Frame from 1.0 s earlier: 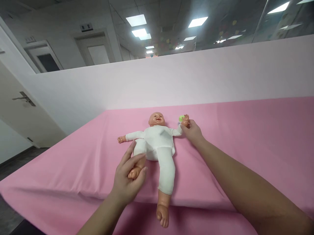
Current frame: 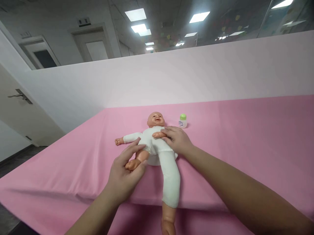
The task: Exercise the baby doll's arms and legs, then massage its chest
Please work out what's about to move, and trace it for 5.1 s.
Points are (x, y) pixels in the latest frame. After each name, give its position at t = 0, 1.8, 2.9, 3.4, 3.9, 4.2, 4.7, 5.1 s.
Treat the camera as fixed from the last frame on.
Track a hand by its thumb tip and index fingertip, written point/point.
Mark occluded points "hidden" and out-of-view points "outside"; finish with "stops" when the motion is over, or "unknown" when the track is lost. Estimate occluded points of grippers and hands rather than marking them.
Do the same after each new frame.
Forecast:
left hand: (145, 160)/(144, 146) (130, 192)/(130, 184) (150, 148)/(149, 135) (127, 192)/(126, 170) (129, 192)/(129, 172) (139, 166)/(140, 151) (152, 147)/(151, 138) (146, 148)/(145, 138)
right hand: (164, 136)/(161, 132) (187, 124)/(192, 121) (172, 129)/(173, 126) (189, 127)/(194, 128) (190, 123)/(199, 119) (167, 131)/(169, 130) (167, 139)/(160, 136) (168, 140)/(168, 133)

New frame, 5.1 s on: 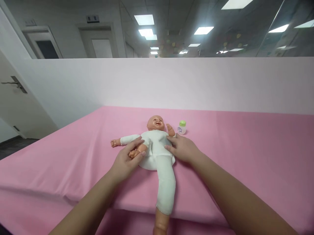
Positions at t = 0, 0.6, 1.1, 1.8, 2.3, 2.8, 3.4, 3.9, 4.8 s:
left hand: (145, 152)/(144, 141) (124, 178)/(121, 156) (138, 160)/(136, 144) (152, 147)/(151, 137) (143, 153)/(142, 141) (129, 171)/(126, 156) (138, 160)/(136, 146) (144, 150)/(143, 139) (145, 153)/(145, 140)
right hand: (167, 146)/(167, 138) (181, 138)/(181, 136) (177, 137)/(179, 127) (163, 145)/(161, 143) (173, 139)/(176, 128) (176, 140)/(183, 137) (177, 136)/(176, 128) (170, 139)/(171, 128) (165, 142)/(168, 135)

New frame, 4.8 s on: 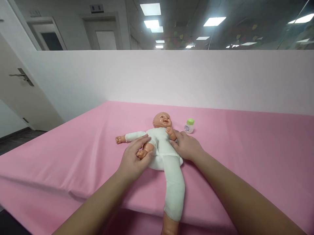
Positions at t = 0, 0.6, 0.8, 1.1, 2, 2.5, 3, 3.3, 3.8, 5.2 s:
left hand: (151, 152)/(151, 139) (129, 176)/(129, 157) (124, 183)/(126, 163) (128, 175)/(129, 157) (150, 149)/(148, 138) (141, 169)/(140, 151) (132, 222)/(139, 198) (119, 227)/(126, 200) (138, 127)/(140, 123) (141, 124)/(141, 127)
right hand: (171, 141)/(174, 133) (195, 129)/(193, 132) (195, 129)/(192, 132) unknown

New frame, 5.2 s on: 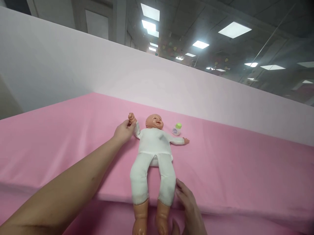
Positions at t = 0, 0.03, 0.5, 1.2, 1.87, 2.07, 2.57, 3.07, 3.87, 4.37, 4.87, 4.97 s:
left hand: (136, 123)/(134, 126) (136, 123)/(134, 126) (151, 137)/(151, 125) (153, 142)/(157, 132) (130, 119)/(134, 122) (127, 120)/(132, 121) (151, 130)/(148, 122) (156, 142)/(162, 135) (146, 129)/(144, 124) (139, 125)/(135, 124) (150, 137)/(154, 129) (150, 138)/(155, 131)
right hand: (174, 214)/(177, 190) (170, 218)/(173, 192) (167, 208)/(172, 186) (166, 162)/(165, 150) (177, 197)/(180, 181) (177, 216)/(175, 200) (171, 214)/(170, 195) (167, 165)/(167, 153) (172, 172)/(176, 157) (168, 217)/(167, 199) (166, 167)/(170, 153) (164, 161)/(166, 147)

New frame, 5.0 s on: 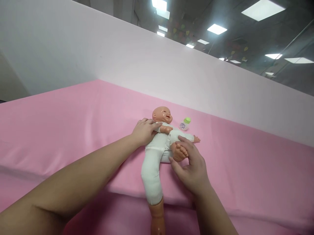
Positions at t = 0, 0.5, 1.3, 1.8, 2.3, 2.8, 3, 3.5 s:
left hand: (157, 131)/(163, 125) (157, 130)/(162, 123) (144, 118)/(141, 118) (155, 128)/(156, 118) (156, 131)/(161, 122) (151, 120)/(149, 119) (144, 116)/(142, 121) (148, 117)/(146, 117)
right hand: (173, 158)/(177, 143) (172, 150)/(175, 137) (178, 209)/(179, 197) (180, 181)/(186, 169) (170, 158)/(173, 142) (175, 167)/(179, 152) (180, 193)/(183, 178) (180, 209)/(183, 193)

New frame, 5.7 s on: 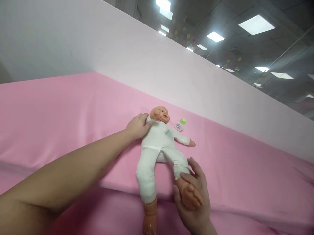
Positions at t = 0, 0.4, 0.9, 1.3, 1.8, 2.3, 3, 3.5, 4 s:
left hand: (152, 122)/(151, 119) (154, 127)/(157, 119) (150, 120)/(147, 119) (141, 115)/(138, 117) (142, 116)/(139, 117) (151, 129)/(158, 121) (150, 122)/(150, 116) (137, 115)/(131, 108) (127, 114)/(126, 108)
right hand: (176, 180)/(184, 164) (168, 157)/(168, 148) (168, 158)/(170, 150) (170, 188)/(177, 178) (171, 195)/(172, 185) (170, 160)/(174, 151) (166, 160)/(169, 150) (170, 199)/(168, 186) (164, 223)/(163, 195)

